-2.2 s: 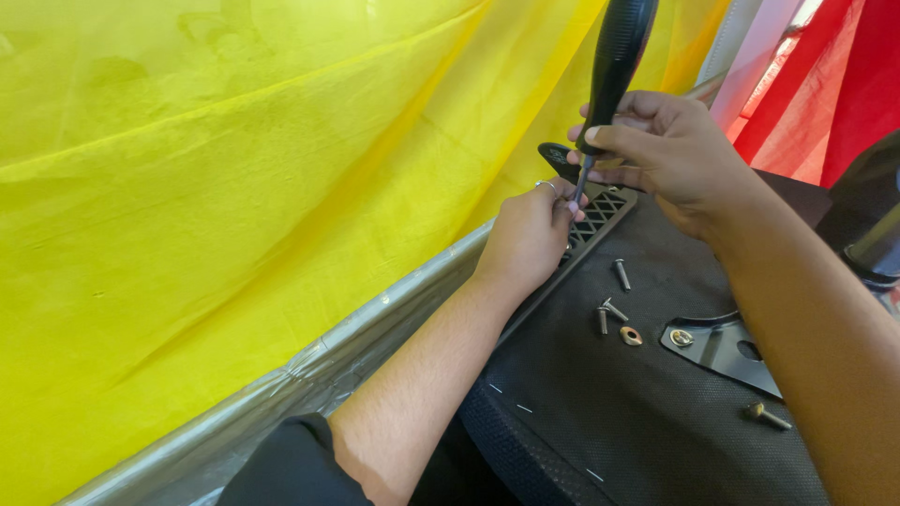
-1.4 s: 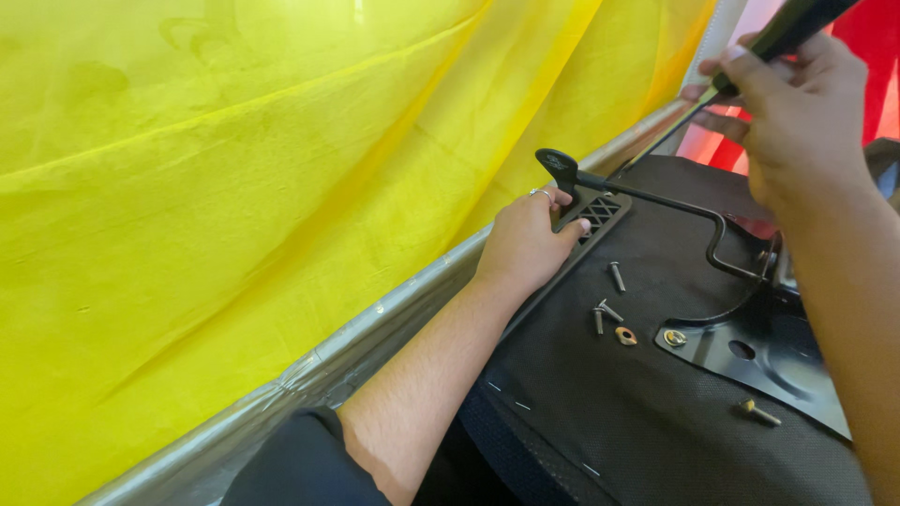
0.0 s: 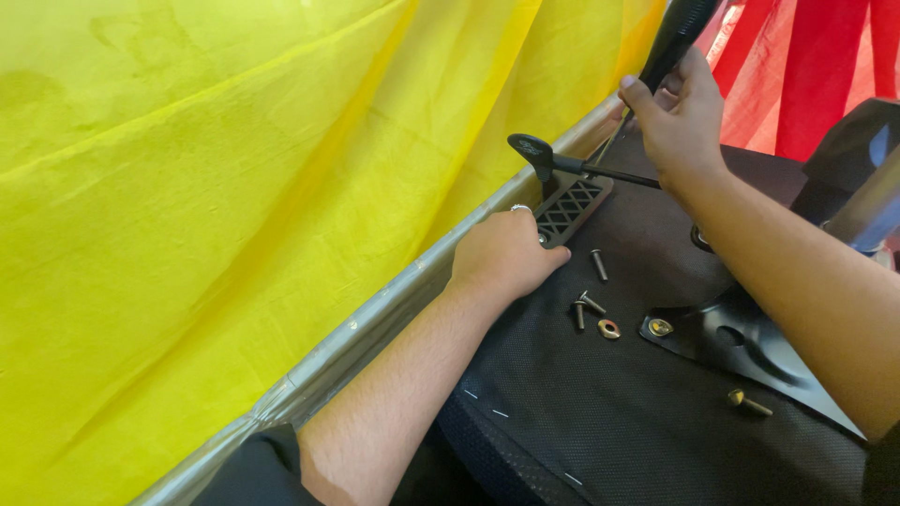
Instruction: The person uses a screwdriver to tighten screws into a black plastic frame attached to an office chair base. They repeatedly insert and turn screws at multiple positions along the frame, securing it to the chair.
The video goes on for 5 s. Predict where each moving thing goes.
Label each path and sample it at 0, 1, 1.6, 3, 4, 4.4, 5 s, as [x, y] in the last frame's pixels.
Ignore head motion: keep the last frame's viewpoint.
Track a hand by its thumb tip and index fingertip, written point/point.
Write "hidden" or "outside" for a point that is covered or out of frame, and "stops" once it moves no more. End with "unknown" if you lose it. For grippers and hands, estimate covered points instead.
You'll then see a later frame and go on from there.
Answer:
black-handled screwdriver: [654, 74] [656, 76] [661, 81] [748, 62] [771, 114] [748, 126] [758, 130]
silver screw: [599, 264] [599, 264] [599, 264] [599, 264] [624, 113] hidden hidden
left hand: [564, 257]/[524, 242] [564, 259]/[523, 244] [566, 259]/[522, 243] [594, 261]/[599, 237] [631, 104]/[639, 92] [591, 155]/[605, 146] [599, 161]/[611, 148]
right hand: [629, 84]/[647, 56] [634, 80]/[650, 62] [639, 80]/[655, 69] [738, 44]/[755, 41] [778, 81]/[792, 79] [736, 108]/[749, 105] [740, 114]/[753, 109]

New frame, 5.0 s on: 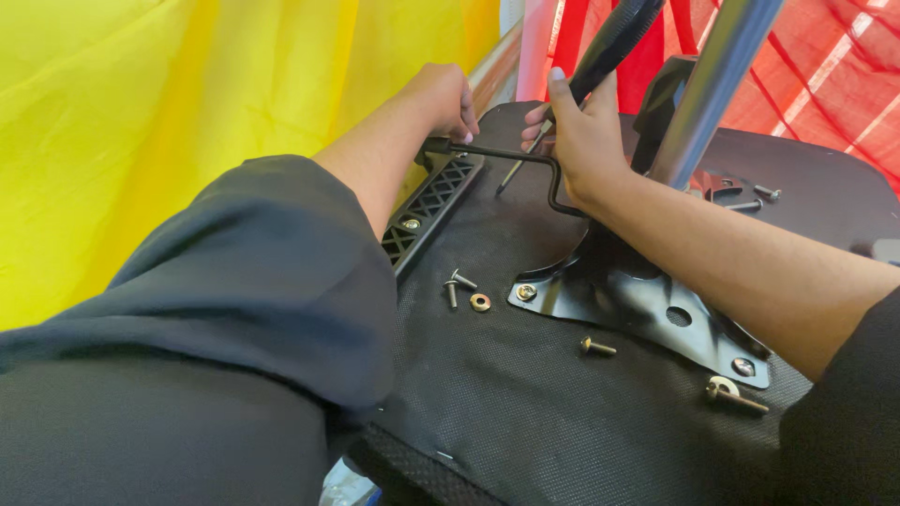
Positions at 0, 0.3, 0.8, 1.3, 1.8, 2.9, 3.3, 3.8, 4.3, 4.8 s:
black-handled screwdriver: [577, 89] [576, 93] [572, 93] [579, 83] [546, 31] [478, 27] [489, 19] [491, 20] [485, 26] [475, 32]
left hand: [461, 140]/[470, 126] [461, 144]/[467, 129] [457, 144]/[459, 132] [471, 145]/[449, 115] [464, 141]/[459, 125] [483, 124]/[479, 117] [494, 112]/[486, 106] [495, 113]/[490, 108] [494, 106]/[486, 105] [482, 110]/[482, 107]
right hand: [555, 75]/[570, 69] [557, 77]/[573, 76] [555, 99]/[561, 86] [554, 97]/[574, 80] [525, 37]/outside [459, 12]/outside outside outside outside outside

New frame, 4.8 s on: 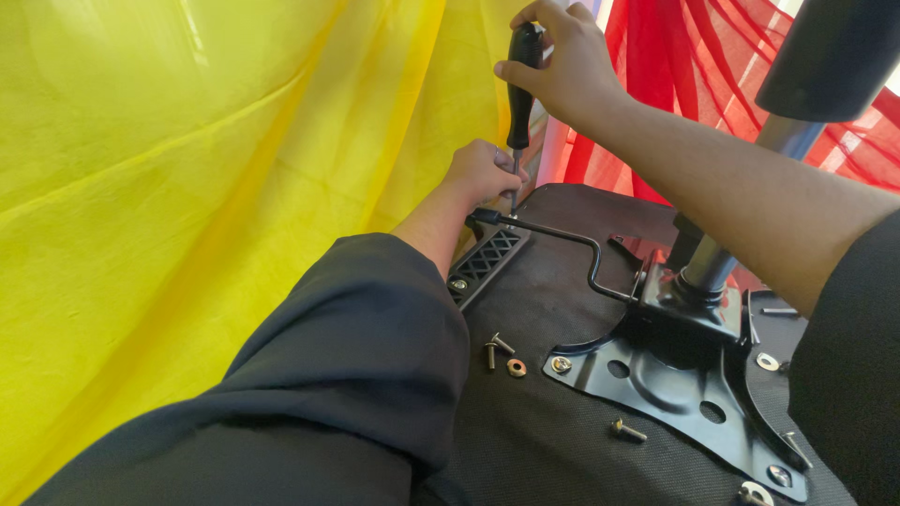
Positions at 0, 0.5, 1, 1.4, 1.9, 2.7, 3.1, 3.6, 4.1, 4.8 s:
black-handled screwdriver: [519, 118] [520, 117] [515, 119] [518, 117] [520, 111] [520, 106] [528, 110] [541, 107] [538, 107] [570, 100]
left hand: [514, 182]/[514, 178] [518, 187]/[513, 184] [513, 189]/[525, 180] [525, 189]/[520, 180] [525, 183]/[527, 174] [521, 177]/[529, 170] [525, 174]/[524, 170] [528, 171]/[523, 163] [533, 171]/[523, 166] [505, 210]/[512, 201]
right hand: [509, 74]/[526, 25] [513, 73]/[526, 17] [504, 66]/[516, 20] [501, 64]/[520, 23] [523, 121]/[527, 76] [513, 126]/[523, 85] [522, 119]/[529, 93] [514, 127]/[532, 99] [515, 126]/[533, 100] [558, 109]/[582, 65]

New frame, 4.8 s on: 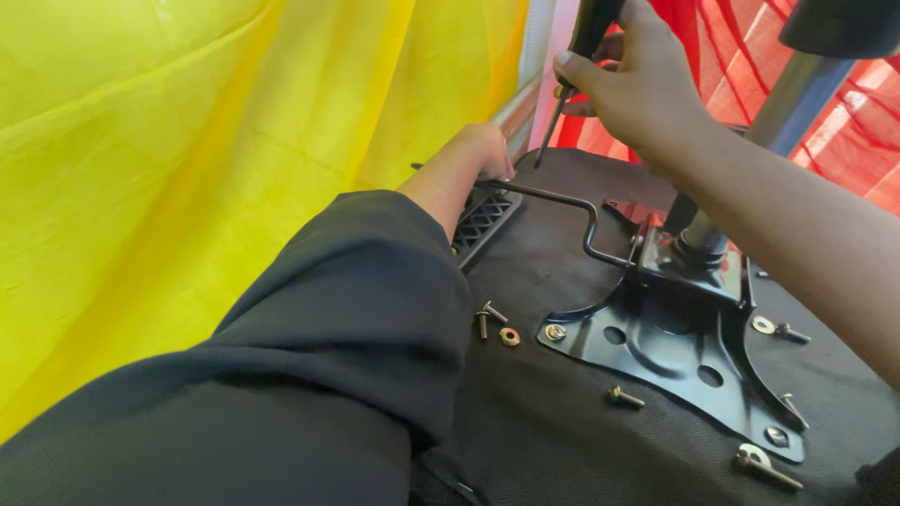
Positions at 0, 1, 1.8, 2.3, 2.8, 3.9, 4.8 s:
black-handled screwdriver: [578, 53] outside outside outside outside outside outside
silver screw: hidden [783, 375] outside outside outside outside outside
left hand: [503, 183]/[510, 174] [814, 395]/[761, 360] outside outside outside outside outside
right hand: [566, 63]/[590, 14] outside outside unknown

